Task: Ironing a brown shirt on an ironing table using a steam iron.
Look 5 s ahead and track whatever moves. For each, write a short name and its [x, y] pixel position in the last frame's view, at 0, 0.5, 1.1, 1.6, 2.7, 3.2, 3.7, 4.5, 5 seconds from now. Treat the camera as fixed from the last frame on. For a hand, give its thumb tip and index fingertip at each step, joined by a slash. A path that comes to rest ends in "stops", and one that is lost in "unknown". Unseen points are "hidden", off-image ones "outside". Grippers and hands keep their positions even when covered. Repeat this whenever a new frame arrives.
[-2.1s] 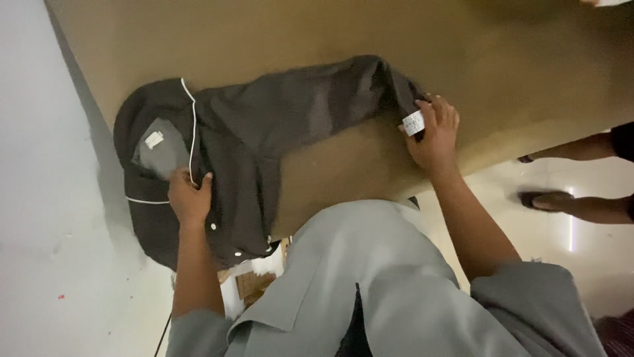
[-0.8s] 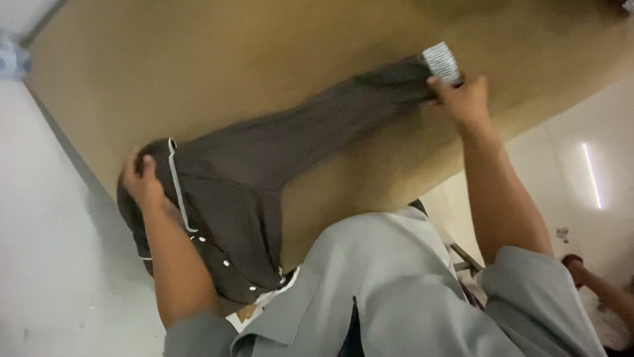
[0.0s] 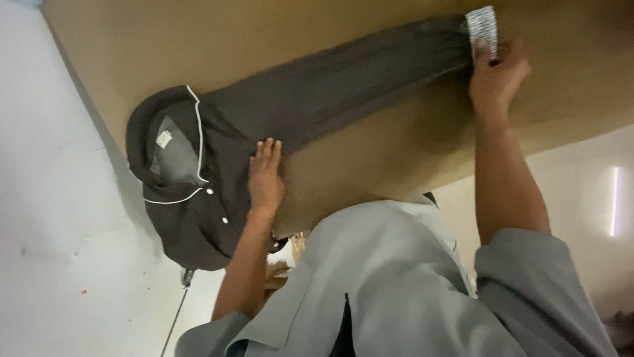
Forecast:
brown shirt with white piping: [243, 144] [254, 138] [260, 125] [267, 129] [244, 143] [248, 135] [249, 158] [261, 171] [262, 186]
black steam iron with hose: hidden outside outside outside outside outside outside [336, 115] [322, 73]
left hand: [274, 172]/[277, 143] [272, 169]/[278, 135] [324, 126]/[310, 110] [414, 80]/[415, 71] [258, 69]/[258, 73] [287, 164]/[270, 159] [284, 162]/[279, 134] [250, 169]/[240, 141] [212, 166]/[207, 169]
right hand: [485, 37]/[492, 49] [421, 102]/[425, 93] [443, 77]/[444, 70] [451, 68]/[450, 58] [457, 90]/[449, 82] outside outside [310, 131]/[321, 107] [286, 74]/[305, 61]

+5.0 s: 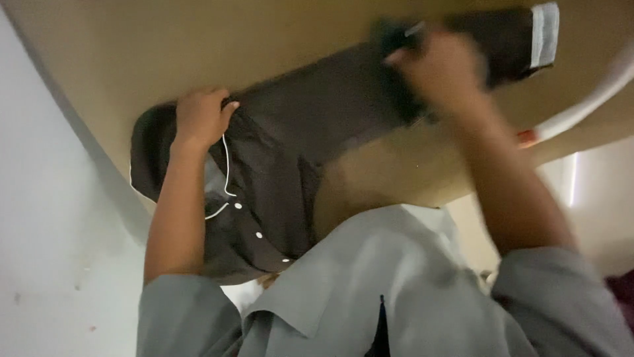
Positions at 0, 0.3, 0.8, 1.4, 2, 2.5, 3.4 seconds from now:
brown shirt with white piping: [282, 154] [294, 137] [291, 130] [335, 117] [336, 111] [305, 111] [287, 119]
black steam iron with hose: [411, 71] [486, 73] [341, 56] [420, 112] [566, 63] [566, 168] hidden
left hand: [237, 103]/[227, 103] [256, 69]/[244, 81] [263, 103]/[264, 98] [337, 164]/[337, 154] [351, 159]/[335, 145] [323, 168]/[291, 152] [316, 170]/[291, 148]
right hand: [391, 57]/[417, 54] [474, 50]/[507, 62] [298, 27]/[322, 9] [404, 114]/[425, 92] outside [573, 189]/[586, 168] [492, 16]/[520, 13]

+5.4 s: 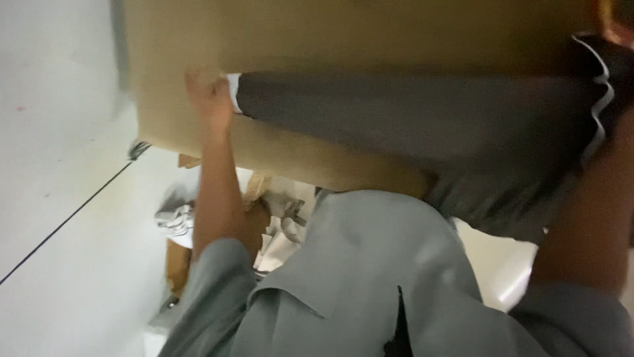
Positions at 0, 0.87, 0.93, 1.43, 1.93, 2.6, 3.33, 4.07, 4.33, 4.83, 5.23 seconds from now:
brown shirt with white piping: [515, 144] [516, 147] [527, 149] [516, 142] [510, 153] [478, 134] [474, 136] [558, 154] [531, 160] [521, 143] [481, 135]
black steam iron with hose: hidden hidden hidden hidden hidden [357, 133] [359, 123] [435, 149] [412, 154] [393, 83] [302, 79]
left hand: [220, 76]/[198, 67] [245, 99]/[224, 63] [256, 100]/[217, 64] [262, 85]/[231, 61] [261, 87]/[232, 68] [256, 93]/[215, 70] [231, 106]/[225, 97] [427, 81]/[431, 48] [446, 65]/[452, 54] [272, 81]/[272, 77] [229, 131]/[212, 116]

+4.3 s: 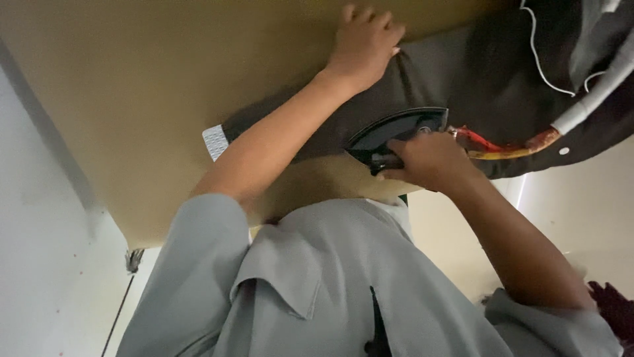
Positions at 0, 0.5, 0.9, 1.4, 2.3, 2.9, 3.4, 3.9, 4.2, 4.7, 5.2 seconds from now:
brown shirt with white piping: [495, 94] [496, 87] [456, 95] [456, 95] [476, 82] [497, 117] [331, 127] [299, 126] [373, 106] [353, 136] [362, 160]
black steam iron with hose: [401, 139] [356, 84] [271, 119] [222, 155] [329, 112] hidden hidden hidden hidden hidden hidden
left hand: [393, 46]/[395, 35] [243, 134]/[238, 129] [214, 198]/[190, 192] [238, 221]/[209, 234] [242, 158]/[231, 141] [327, 112]/[311, 80] [82, 146]/[75, 152] [247, 197]/[219, 205] [260, 197]/[259, 193] [239, 209]/[227, 194] [258, 216]/[250, 204]
right hand: [383, 177]/[401, 153] [330, 101]/[361, 81] [254, 148]/[282, 117] [199, 181]/[211, 150] [300, 147]/[329, 132] unknown

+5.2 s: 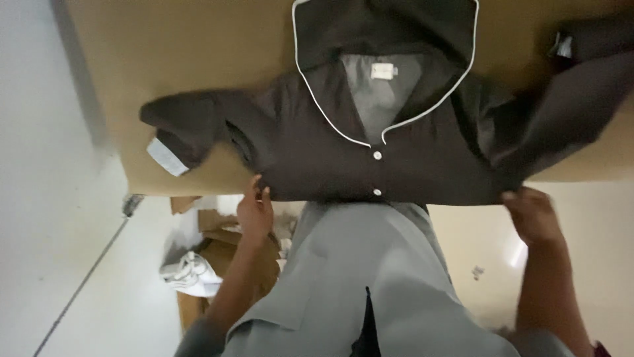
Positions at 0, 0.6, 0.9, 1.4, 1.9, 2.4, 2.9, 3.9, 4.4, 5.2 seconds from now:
brown shirt with white piping: [376, 159] [379, 164] [386, 163] [390, 155] [391, 155] [381, 154] [380, 157] [388, 124] [389, 126] [421, 126]
left hand: [265, 190]/[259, 177] [321, 89]/[311, 56] [302, 99]/[298, 89] [289, 114]/[294, 108] [287, 121]/[283, 119] [281, 108]/[273, 93] [287, 90]/[277, 71] [322, 32]/[309, 17] [374, 97]/[369, 89] [420, 49]/[392, 33]
right hand: [502, 200]/[506, 207] [449, 90]/[465, 50] [471, 87]/[492, 48] [464, 116]/[491, 84] [484, 126]/[485, 124] [515, 99]/[525, 83] [517, 83]/[531, 65] unknown

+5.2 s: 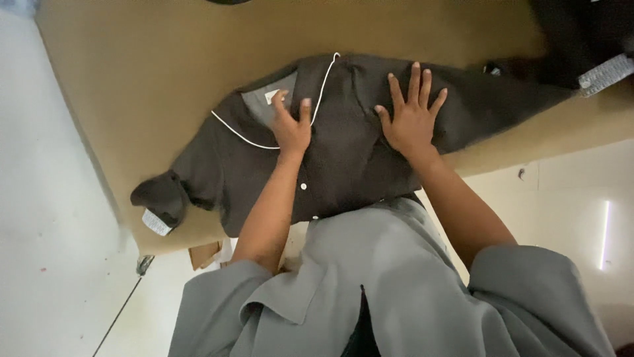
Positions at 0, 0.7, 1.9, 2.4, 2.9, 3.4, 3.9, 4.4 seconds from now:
brown shirt with white piping: [317, 159] [318, 161] [323, 156] [298, 163] [299, 157] [295, 152] [298, 152] [295, 157]
black steam iron with hose: [228, 2] [228, 2] [228, 2] [243, 20] [258, 39] [318, 58] stops
left hand: [305, 100]/[283, 93] [301, 52]/[295, 50] [315, 66]/[295, 55] [321, 116]/[301, 101] [307, 150]/[306, 149] [286, 144]/[279, 143] [298, 135]/[296, 134] [288, 146]/[287, 144]
right hand: [377, 108]/[389, 76] [355, 51]/[363, 47] [345, 52]/[346, 53] unknown

